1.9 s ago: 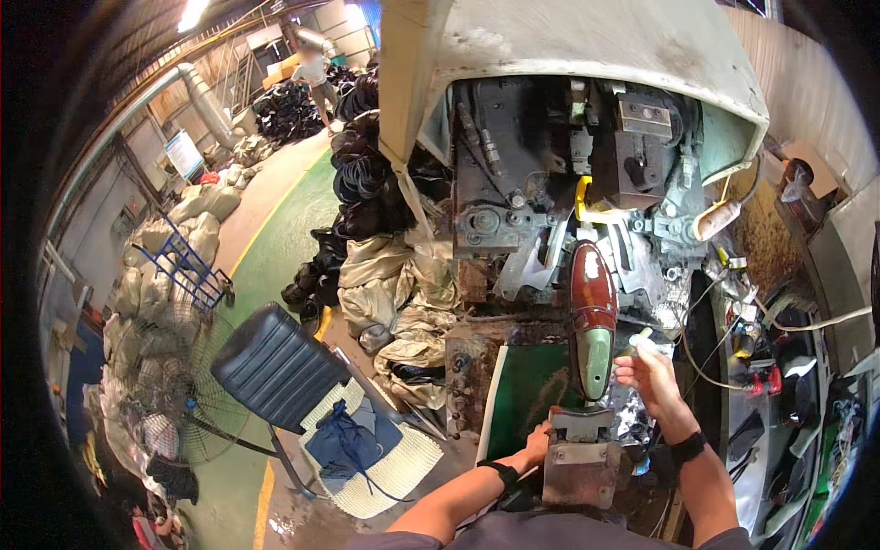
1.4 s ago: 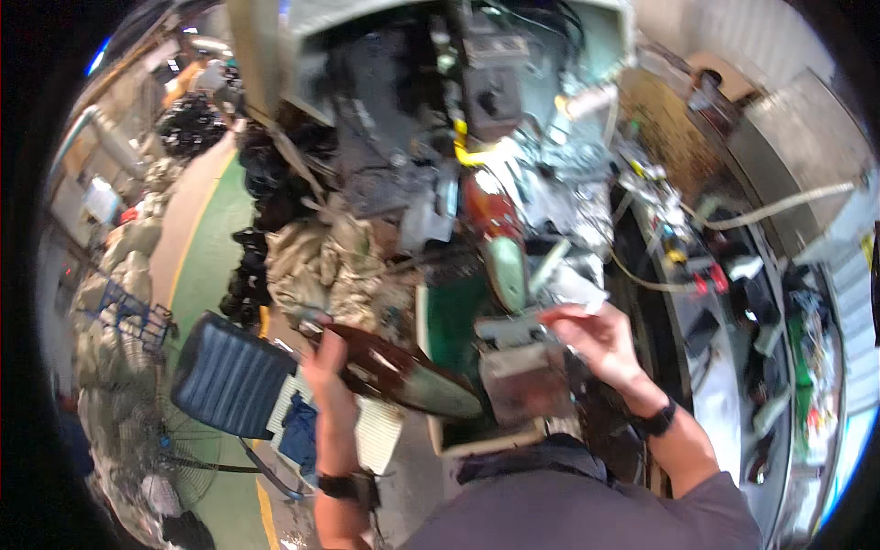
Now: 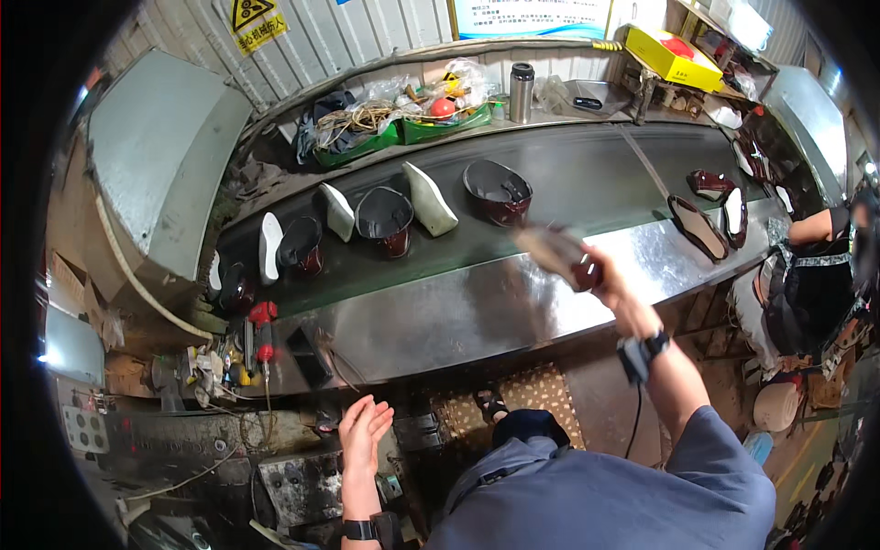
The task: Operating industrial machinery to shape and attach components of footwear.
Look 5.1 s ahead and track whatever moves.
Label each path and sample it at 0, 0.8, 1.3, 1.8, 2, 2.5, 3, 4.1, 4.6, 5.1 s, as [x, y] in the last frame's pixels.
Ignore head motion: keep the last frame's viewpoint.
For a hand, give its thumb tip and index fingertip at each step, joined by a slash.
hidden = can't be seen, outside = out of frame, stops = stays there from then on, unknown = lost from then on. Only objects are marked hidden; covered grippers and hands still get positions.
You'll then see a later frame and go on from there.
burgundy loafer on green last: [561, 257] [608, 179] stops
burgundy leather shoe upper: [498, 192] [519, 228] [531, 272] [519, 265] [473, 285] [456, 324] [437, 276] [469, 320] [428, 321] [305, 471]
green shoe last with white insole: [429, 199] [429, 199] [452, 197] [464, 299] [462, 294] [450, 271] [480, 341] [485, 357] [458, 361] [348, 510]
left hand: [368, 404]/[371, 397] [421, 300]/[420, 297] [457, 222]/[436, 205] [507, 362]/[503, 337] [471, 279]/[498, 280] [418, 258]/[450, 278] [386, 263]/[438, 262] [465, 296]/[440, 287] [416, 288]/[402, 287] [251, 442]/[254, 448]
right hand: [582, 245]/[579, 253] [570, 262]/[558, 259] [592, 331]/[578, 319] [550, 298]/[553, 267] [494, 323]/[506, 301] [468, 381]/[491, 346] [474, 318]/[487, 316] [485, 389]/[500, 346] [472, 353]/[488, 319] [307, 454]/[306, 438]

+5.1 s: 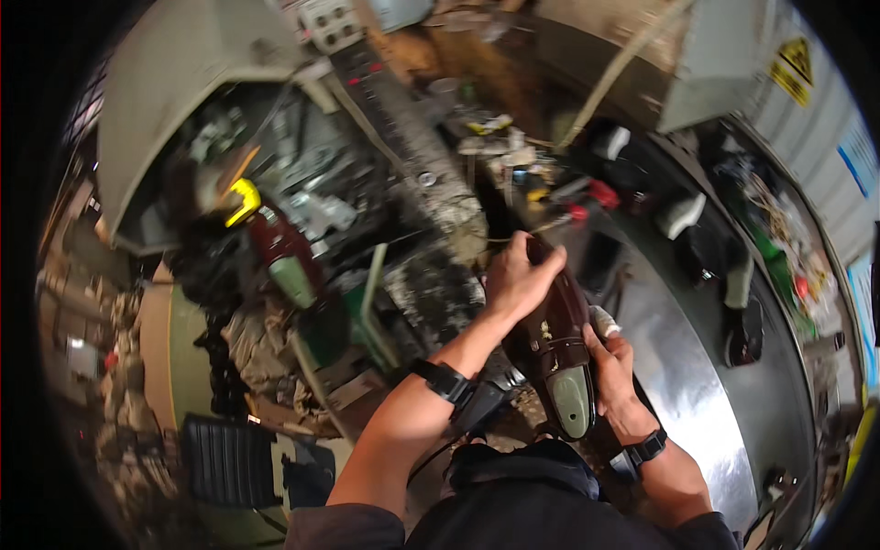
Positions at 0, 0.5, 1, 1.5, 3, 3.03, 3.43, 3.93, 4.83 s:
burgundy leather shoe upper: [547, 319] [329, 304] [286, 270] [292, 261] [301, 261] stops
green shoe last with white insole: [568, 396] [335, 376] [281, 318] [286, 298] [297, 299] stops
left hand: [561, 252]/[536, 250] [318, 297]/[285, 272] [285, 310]/[297, 305] [290, 296]/[300, 296] [296, 293]/[314, 282] [296, 294]/[314, 283] [293, 297]/[312, 286] [298, 301]/[316, 289] [296, 294]/[315, 289]
right hand: [588, 324]/[586, 310] [379, 303]/[384, 299] [323, 271]/[324, 269] [327, 264]/[325, 262] [332, 263]/[334, 258] stops

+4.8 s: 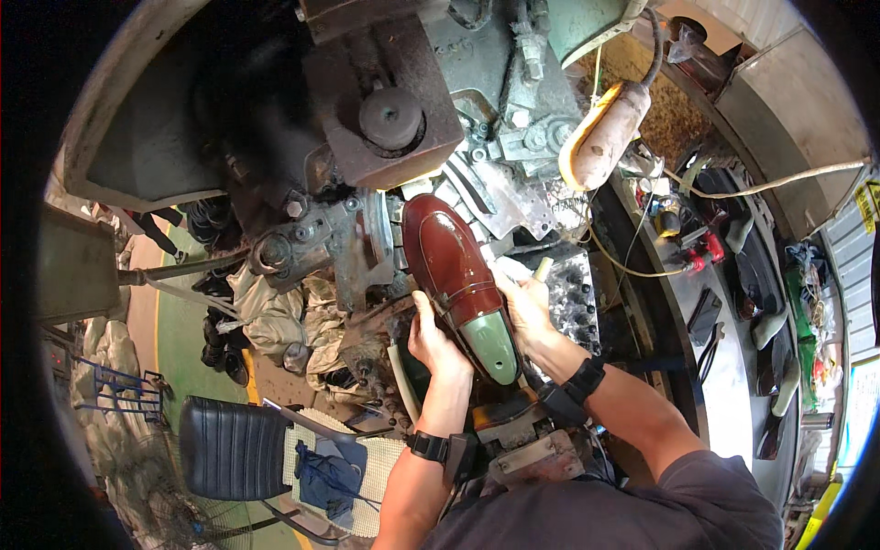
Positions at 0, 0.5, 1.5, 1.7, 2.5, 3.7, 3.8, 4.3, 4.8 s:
burgundy loafer on green last: hidden hidden hidden hidden hidden [486, 474] [546, 460] [702, 442] [751, 503]
burgundy leather shoe upper: [447, 261] [450, 263] [448, 262] [465, 258] [465, 258] [465, 258] [465, 258] [465, 258] hidden
left hand: [413, 293]/[433, 287] [411, 290]/[438, 280] [415, 300]/[450, 279] [388, 330]/[397, 318] [435, 392]/[428, 380] [415, 398]/[434, 367] [496, 387]/[501, 357] [707, 373]/[691, 364] [692, 410]/[686, 396]
right hand: [493, 267]/[489, 262] [491, 271]/[481, 263] [499, 280]/[468, 290] [528, 285]/[515, 292] [637, 319]/[627, 318] [544, 513]/[568, 487] [577, 511]/[620, 458] [699, 477]/[728, 444] [752, 520]/[749, 516]

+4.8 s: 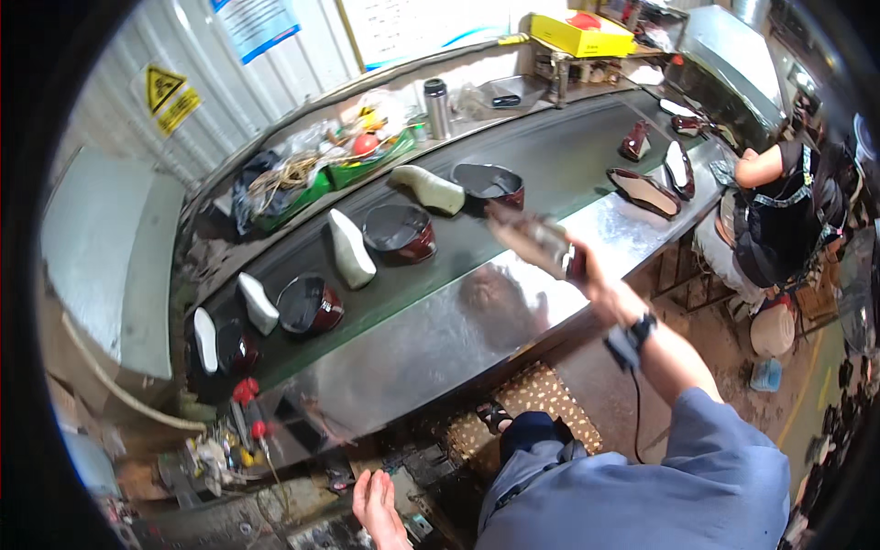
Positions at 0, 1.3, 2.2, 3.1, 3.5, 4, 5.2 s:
burgundy loafer on green last: [536, 241] [589, 160] [589, 160] [589, 160] [589, 160] [589, 160] hidden
burgundy leather shoe upper: [488, 186] [476, 166] [515, 314] [374, 309] [423, 357] [427, 341] [331, 472]
green shoe last with white insole: [429, 188] [429, 188] [441, 351] [461, 368] [473, 373] [469, 378] [402, 477]
left hand: [372, 482]/[365, 474] [370, 436]/[368, 432] [444, 348]/[427, 347] [315, 325]/[360, 310] [360, 335]/[392, 335] [386, 313]/[385, 320] [270, 466]/[270, 468]
right hand: [566, 234]/[559, 238] [475, 232]/[474, 208] [530, 344]/[529, 322] [395, 363]/[404, 332] [478, 422]/[478, 410] [462, 397]/[469, 346] [315, 466]/[318, 451]

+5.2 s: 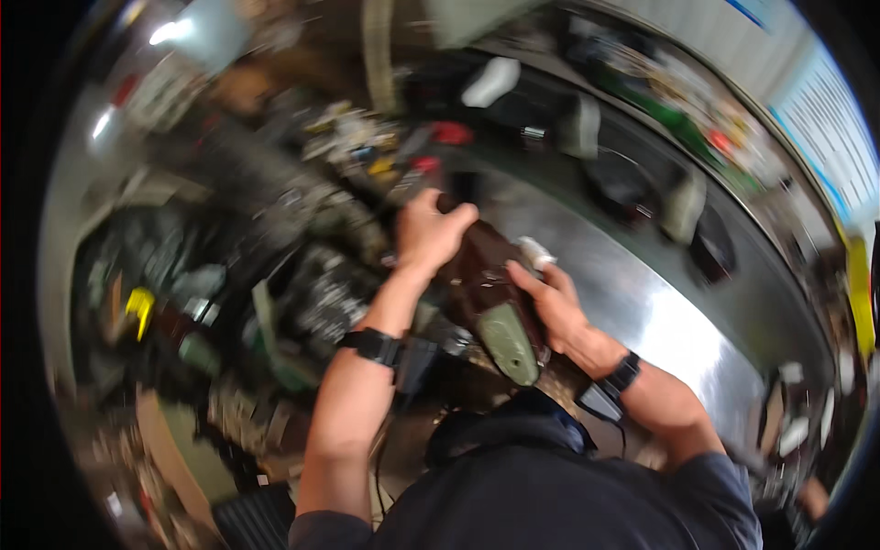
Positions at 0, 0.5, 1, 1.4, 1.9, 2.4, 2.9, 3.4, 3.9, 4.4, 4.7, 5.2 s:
burgundy leather shoe upper: [175, 327] [155, 348] hidden hidden hidden hidden hidden hidden hidden hidden [193, 454] [235, 466]
green shoe last with white insole: [201, 355] [180, 364] hidden hidden hidden hidden hidden hidden hidden hidden [229, 469] [204, 415]
burgundy leather shoe upper: [484, 272] [228, 375] [191, 371] [190, 340] [193, 334] stops
green shoe last with white insole: [506, 341] [328, 410] [252, 394] [232, 376] [233, 374] [232, 374] [226, 375] [221, 376] stops
left hand: [468, 207]/[453, 205] [213, 337]/[170, 345] [234, 402]/[234, 385] [209, 369]/[217, 355] [214, 364]/[219, 349] [223, 361]/[228, 349] [221, 359]/[230, 346] [213, 358]/[225, 340] [339, 425]/[331, 427] [312, 446]/[301, 431] [167, 454]/[170, 440] [256, 321]/[270, 317]
right hand: [514, 262]/[513, 253] [281, 342]/[289, 328] [224, 338]/[243, 324] [227, 320]/[240, 310] [238, 319]/[239, 313] [230, 314]/[233, 309] [229, 320]/[230, 318] [234, 317]/[231, 315] [303, 287]/[312, 286] [275, 307]/[287, 302] [251, 488]/[199, 443] [272, 511]/[223, 431]

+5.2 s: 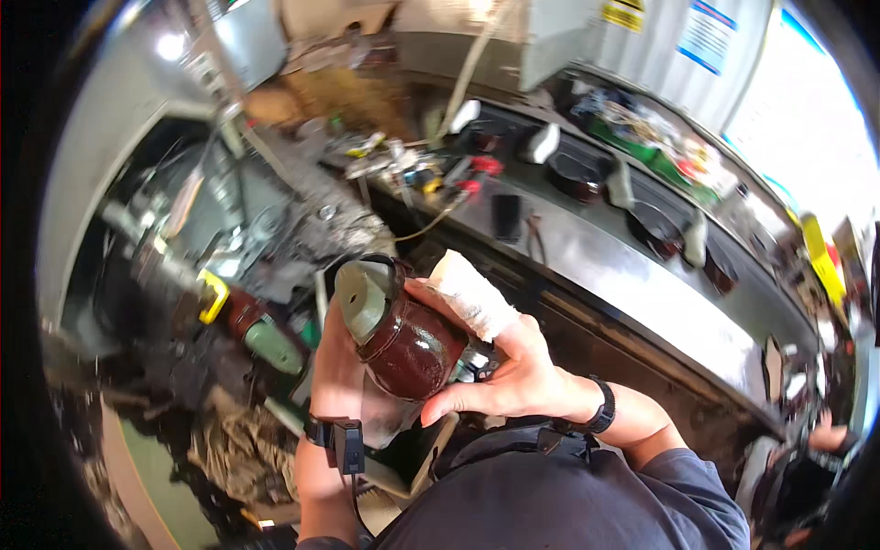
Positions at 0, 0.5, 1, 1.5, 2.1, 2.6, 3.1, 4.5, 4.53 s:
burgundy leather shoe upper: [410, 351] [590, 289] [754, 315] [777, 322] stops
green shoe last with white insole: [363, 298] [608, 288] [762, 319] [772, 324] stops
burgundy leather shoe upper: [719, 268] [719, 268] [719, 268] [732, 294] [689, 356] [710, 349] [713, 307] [720, 277] [716, 287]
green shoe last with white insole: [696, 239] [696, 239] [696, 239] [696, 239] [697, 243] [692, 296] hidden [706, 325] [704, 337]
left hand: [356, 272]/[375, 268] [533, 248]/[541, 257] [576, 295]/[568, 292] [605, 293]/[602, 284] [690, 272]/[684, 240] [657, 303]/[675, 309] [723, 291]/[721, 305] [728, 256]/[725, 288] [722, 258]/[721, 293]
right hand: [433, 428]/[425, 287] [596, 315]/[614, 288] [757, 319]/[751, 319] [738, 306]/[737, 321] [688, 393]/[685, 392] [717, 371]/[716, 367] [723, 309]/[727, 309] [738, 302]/[729, 291] [736, 314]/[728, 307]

